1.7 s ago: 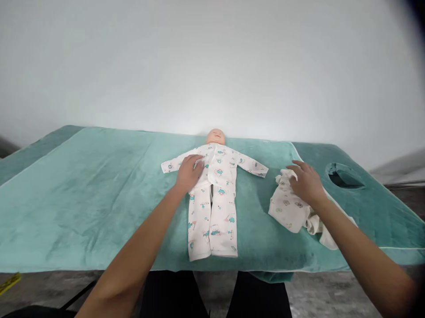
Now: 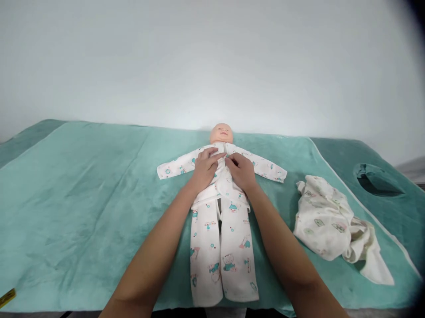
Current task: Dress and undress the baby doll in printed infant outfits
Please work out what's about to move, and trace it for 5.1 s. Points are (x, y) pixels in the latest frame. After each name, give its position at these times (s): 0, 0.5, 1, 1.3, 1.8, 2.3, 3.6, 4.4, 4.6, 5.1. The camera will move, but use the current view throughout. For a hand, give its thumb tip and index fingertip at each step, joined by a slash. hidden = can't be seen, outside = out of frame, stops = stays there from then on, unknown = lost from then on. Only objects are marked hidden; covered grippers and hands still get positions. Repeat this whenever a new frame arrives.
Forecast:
left hand: (216, 161)/(226, 155) (215, 162)/(226, 157) (216, 162)/(225, 158) (215, 162)/(226, 159) (215, 162)/(227, 159) (223, 170)/(227, 158) (221, 165)/(225, 165) (222, 165)/(226, 164) (227, 174)/(228, 167) (222, 169)/(224, 168)
right hand: (228, 158)/(230, 165) (228, 157)/(227, 162) (229, 159)/(228, 161) (229, 162)/(228, 163) (230, 159)/(230, 160) (221, 176)/(234, 181) (228, 165)/(229, 170) (228, 161)/(228, 165) (230, 160)/(230, 164) (226, 163)/(228, 166)

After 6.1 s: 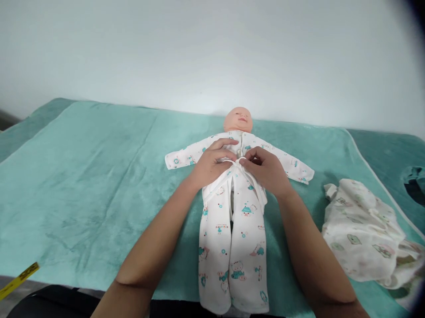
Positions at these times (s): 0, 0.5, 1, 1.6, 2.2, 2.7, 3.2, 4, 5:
baby doll: (235, 173) (235, 173) (235, 173) (232, 172) (247, 176) (244, 177) (239, 176) (238, 175) (221, 173)
white baby shirt with teal print: (238, 164) (257, 163) (271, 169) (259, 155) (210, 175) (201, 178) (202, 173) (268, 170) (255, 172)
left hand: (230, 163)/(237, 165) (216, 150)/(217, 150) (210, 148)/(213, 135) (200, 147)/(203, 138) (198, 161)/(207, 148) (194, 165)/(199, 145) (184, 156)/(190, 155) (267, 163)/(273, 138) (255, 144)/(248, 133)
right hand: (242, 160)/(247, 164) (266, 154)/(269, 158) (271, 156)/(266, 144) (211, 152)/(208, 144) (234, 141)/(229, 130) (228, 142)/(223, 130) (243, 148)/(240, 136) (311, 165)/(307, 166) (327, 163)/(320, 163)

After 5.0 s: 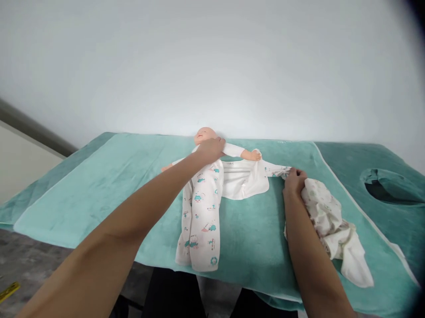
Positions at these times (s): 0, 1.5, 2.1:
white baby pants with teal print: (201, 216) (204, 226) (205, 239)
left hand: (229, 154)/(225, 147) (196, 202)/(194, 195) (195, 239)/(194, 230)
right hand: (291, 167)/(288, 168) (226, 202)/(233, 198) (220, 235)/(228, 233)

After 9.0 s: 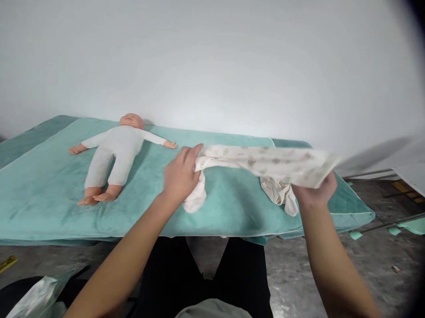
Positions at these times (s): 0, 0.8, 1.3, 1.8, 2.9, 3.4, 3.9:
cream baby shirt with olive print: (259, 163) (247, 149) (238, 138) (194, 189) (192, 157) (203, 213) (199, 253)
cream baby pants with olive print: (282, 193) (269, 186) (266, 184) stops

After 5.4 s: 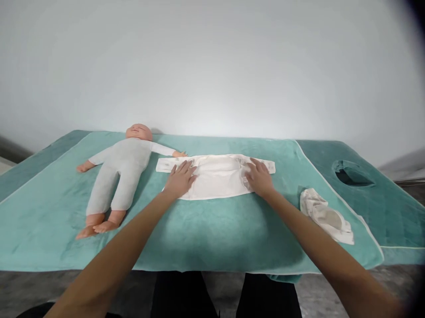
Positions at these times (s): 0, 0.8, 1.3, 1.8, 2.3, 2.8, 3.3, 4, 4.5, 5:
baby doll: (126, 161) (125, 163) (174, 157) (228, 182) (228, 185) (234, 180) (223, 179) (211, 173) (214, 170) (203, 168)
cream baby shirt with olive print: (216, 177) (232, 176) (232, 176) (232, 176) (201, 187) (199, 180) (200, 177) (234, 168) (241, 170) (232, 175)
left hand: (192, 175)/(193, 167) (109, 158)/(114, 165) (172, 165)/(172, 161) (212, 180)/(210, 179) (189, 161)/(189, 161) (186, 153)/(184, 156) (191, 152)/(190, 155) (207, 151)/(208, 147) (214, 178)/(210, 166) (233, 156)/(238, 152)

